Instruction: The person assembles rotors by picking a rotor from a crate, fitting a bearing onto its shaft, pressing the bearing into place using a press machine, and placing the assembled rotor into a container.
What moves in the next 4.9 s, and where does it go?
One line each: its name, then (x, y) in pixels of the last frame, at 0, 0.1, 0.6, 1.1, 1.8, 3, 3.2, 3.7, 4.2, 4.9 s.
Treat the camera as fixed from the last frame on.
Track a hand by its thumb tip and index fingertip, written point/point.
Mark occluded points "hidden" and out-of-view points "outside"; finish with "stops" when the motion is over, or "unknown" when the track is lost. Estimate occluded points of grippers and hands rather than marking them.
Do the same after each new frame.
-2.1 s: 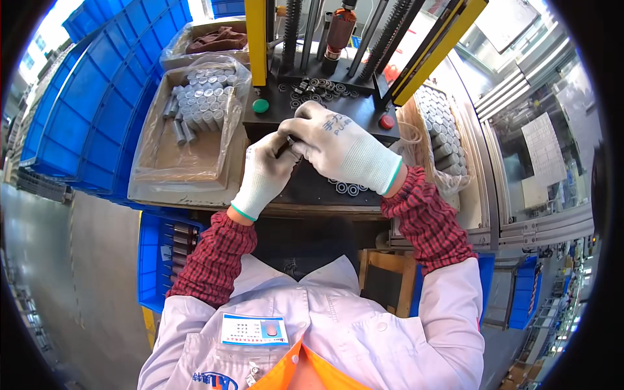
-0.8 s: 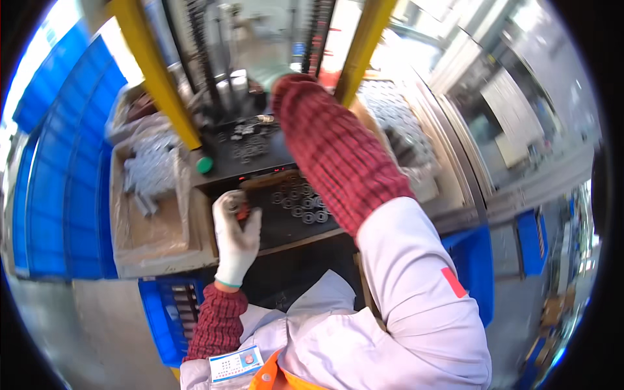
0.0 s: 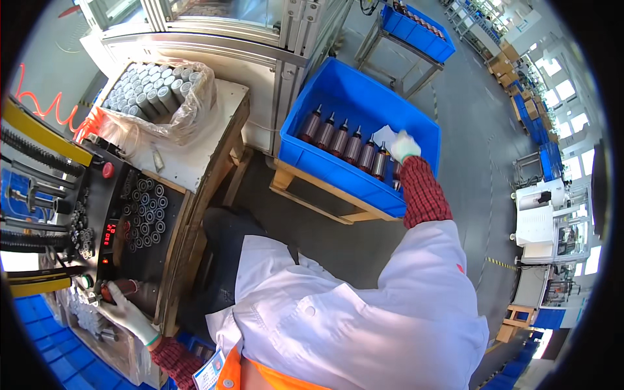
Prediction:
copper-wound rotor with steel shaft: (398, 173) (385, 168) hidden hidden hidden hidden hidden hidden hidden hidden
copper-wound rotor with steel shaft: (119, 289) (117, 298) (117, 293) (123, 296) (53, 237) (32, 212) stops
copper-wound rotor with steel shaft: hidden hidden hidden hidden hidden hidden (252, 374) (260, 369) (287, 359) (189, 382)
steel ball bearing: (86, 283) (83, 295) (109, 295) (123, 296) (50, 211) hidden hidden hidden hidden hidden
left hand: (108, 284)/(98, 286) (106, 294)/(96, 295) (123, 282)/(109, 281) (136, 287)/(116, 286) (90, 255)/(59, 259) (201, 349)/(197, 352) (231, 350)/(232, 353) (238, 364)/(242, 369) (269, 365)/(272, 361) (179, 384)/(180, 382)
right hand: (395, 141)/(400, 135) (382, 147)/(383, 143) (145, 175)/(137, 161) (74, 194)/(73, 182) (64, 251)/(52, 234) (85, 285)/(72, 282) (92, 278)/(79, 277) (165, 287)/(152, 286) (171, 292)/(157, 291) (152, 236)/(138, 240)

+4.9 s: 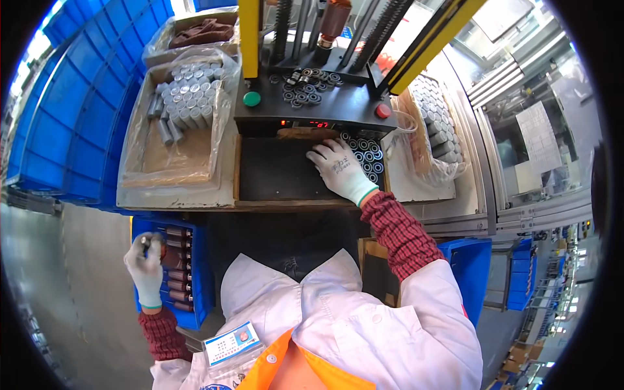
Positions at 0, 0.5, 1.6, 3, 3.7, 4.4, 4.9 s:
copper-wound rotor with steel shaft: (334, 19) (334, 19) (334, 10) (431, 337) (453, 336) stops
copper-wound rotor with steel shaft: (164, 253) (303, 138) (298, 151) (300, 152) (328, 159) (326, 162) (297, 147)
steel ball bearing: hidden (301, 127) (289, 148) (272, 104) (307, 132) (307, 135) (273, 103)
blue plastic crate: (466, 273) (466, 273) (466, 273) (466, 273) (461, 298) (459, 298) (432, 278)
wooden stool: (378, 268) (378, 268) (378, 268) (378, 268) (378, 268) (378, 268) (389, 289)
left hand: (154, 241)/(156, 241) (304, 138)/(299, 139) (310, 163)/(301, 140) (293, 136)/(283, 114) (315, 152)/(311, 137) (314, 153)/(309, 133) (296, 129)/(286, 106)
right hand: (322, 167)/(312, 152) (312, 130)/(305, 113) outside (447, 323)/(451, 321) (427, 302)/(433, 306) (426, 304)/(438, 302) (385, 313)/(387, 305)

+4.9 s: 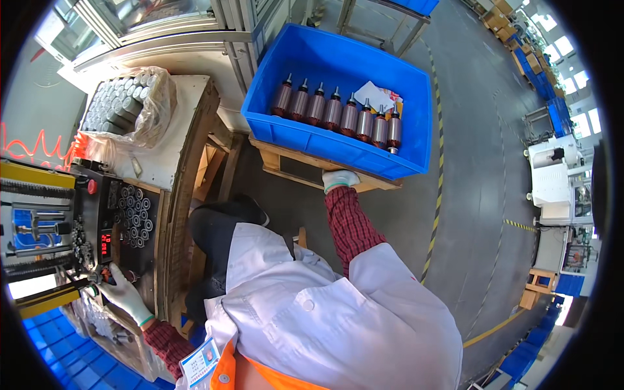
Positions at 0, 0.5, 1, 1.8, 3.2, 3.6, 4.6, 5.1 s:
steel ball bearing: (94, 278) (89, 285) (89, 288) (93, 285) (90, 289) (90, 288) (91, 290) (91, 294)
left hand: (110, 262)/(98, 264) (106, 271)/(95, 274) (103, 277)/(96, 281) (109, 278)/(104, 285) (105, 278)/(98, 282) (107, 278)/(100, 284) stops
right hand: (357, 171)/(351, 163) (368, 172)/(356, 162) (292, 177)/(293, 172) (270, 118)/(280, 108) (397, 108)/(397, 100) (394, 117)/(394, 116) (325, 93)/(321, 89) (313, 70)/(303, 60)

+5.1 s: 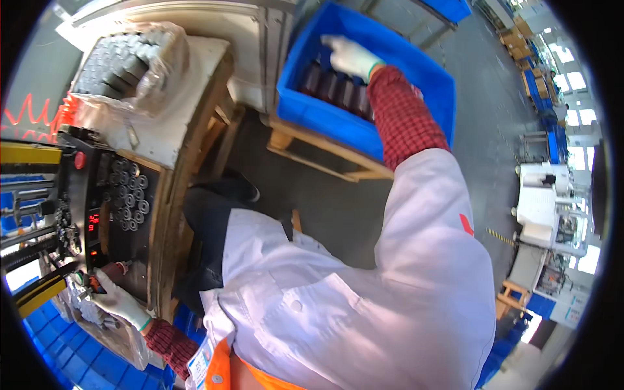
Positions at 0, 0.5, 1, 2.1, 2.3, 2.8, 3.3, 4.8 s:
copper-wound rotor with steel shaft: (107, 275) (107, 284) (113, 289) (40, 243) (21, 206) (23, 194) (18, 215) (18, 215)
steel ball bearing: (77, 282) (94, 287) (112, 292) (34, 218) (10, 175) hidden hidden hidden
left hand: (97, 266)/(87, 271) (99, 269)/(91, 270) (122, 271)/(106, 275) (82, 244)/(55, 253) (125, 263)/(103, 265) (157, 297)/(144, 297) (228, 325)/(224, 326) (180, 351)/(182, 350)
right hand: (343, 56)/(332, 43) (338, 62)/(325, 59) (97, 232)/(87, 226) (53, 248)/(40, 233) (20, 207)/(16, 191) (16, 200)/(9, 168) (72, 271)/(59, 269) (122, 212)/(118, 201)

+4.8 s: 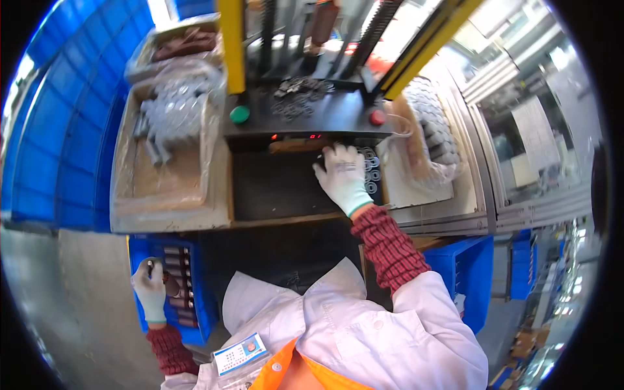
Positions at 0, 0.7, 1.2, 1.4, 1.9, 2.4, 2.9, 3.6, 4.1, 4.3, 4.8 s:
copper-wound rotor with steel shaft: (324, 21) (324, 21) (324, 21) (324, 21) (324, 21) (436, 159) (474, 256) (440, 250) (436, 247) hidden hidden
copper-wound rotor with steel shaft: (168, 283) (267, 173) (274, 179) (277, 182) (277, 174) (277, 166) (254, 171) (257, 170) (256, 174) (269, 165) (281, 172)
steel ball bearing: hidden hidden hidden hidden hidden (265, 157) (216, 138) (218, 137) (217, 142) (243, 148) (266, 155)
left hand: (155, 266)/(156, 266) (256, 144)/(255, 133) (248, 171)/(241, 150) (289, 171)/(277, 140) (284, 165)/(270, 140) (289, 176)/(271, 154) (259, 161)/(238, 143) (260, 160)/(240, 142) (258, 161)/(242, 146) (273, 170)/(262, 152) (288, 180)/(276, 155)
right hand: (311, 166)/(321, 159) (272, 145)/(263, 132) (262, 174)/(265, 157) (271, 147)/(274, 136) (250, 142)/(257, 127) (295, 12)/outside (504, 237)/(504, 231) (459, 252)/(459, 249) (448, 242)/(447, 239) (463, 248)/(461, 245) (318, 138)/(317, 122)

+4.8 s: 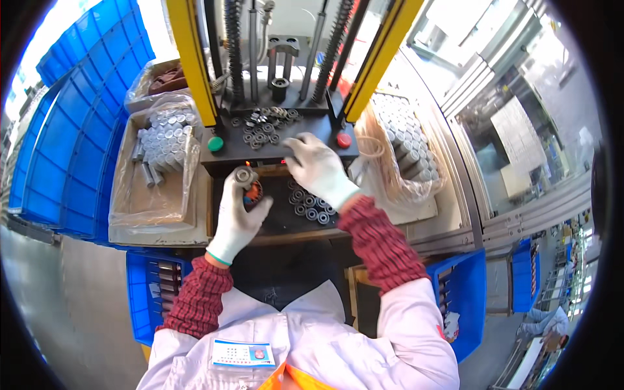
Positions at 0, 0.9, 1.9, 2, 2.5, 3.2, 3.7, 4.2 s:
copper-wound rotor with steel shaft: (253, 190) (269, 147) (286, 52) (279, 55) stops
copper-wound rotor with steel shaft: hidden hidden hidden hidden hidden (183, 322) (161, 310) (194, 216)
steel ball bearing: (243, 175) (302, 128) (297, 23) hidden hidden hidden hidden hidden
left hand: (263, 199)/(252, 175) (276, 171)/(261, 138) (242, 217)/(239, 206) (230, 230)/(226, 219) (186, 319)/(183, 316) (167, 309)/(171, 309) (146, 294)/(148, 297) (185, 198)/(185, 184)
right hand: (293, 161)/(293, 146) (262, 163)/(270, 127) (279, 57)/(297, 40) (276, 85)/(287, 63) (231, 157)/(220, 138) (233, 249)/(223, 225) (262, 202)/(261, 183) (273, 191)/(274, 184)

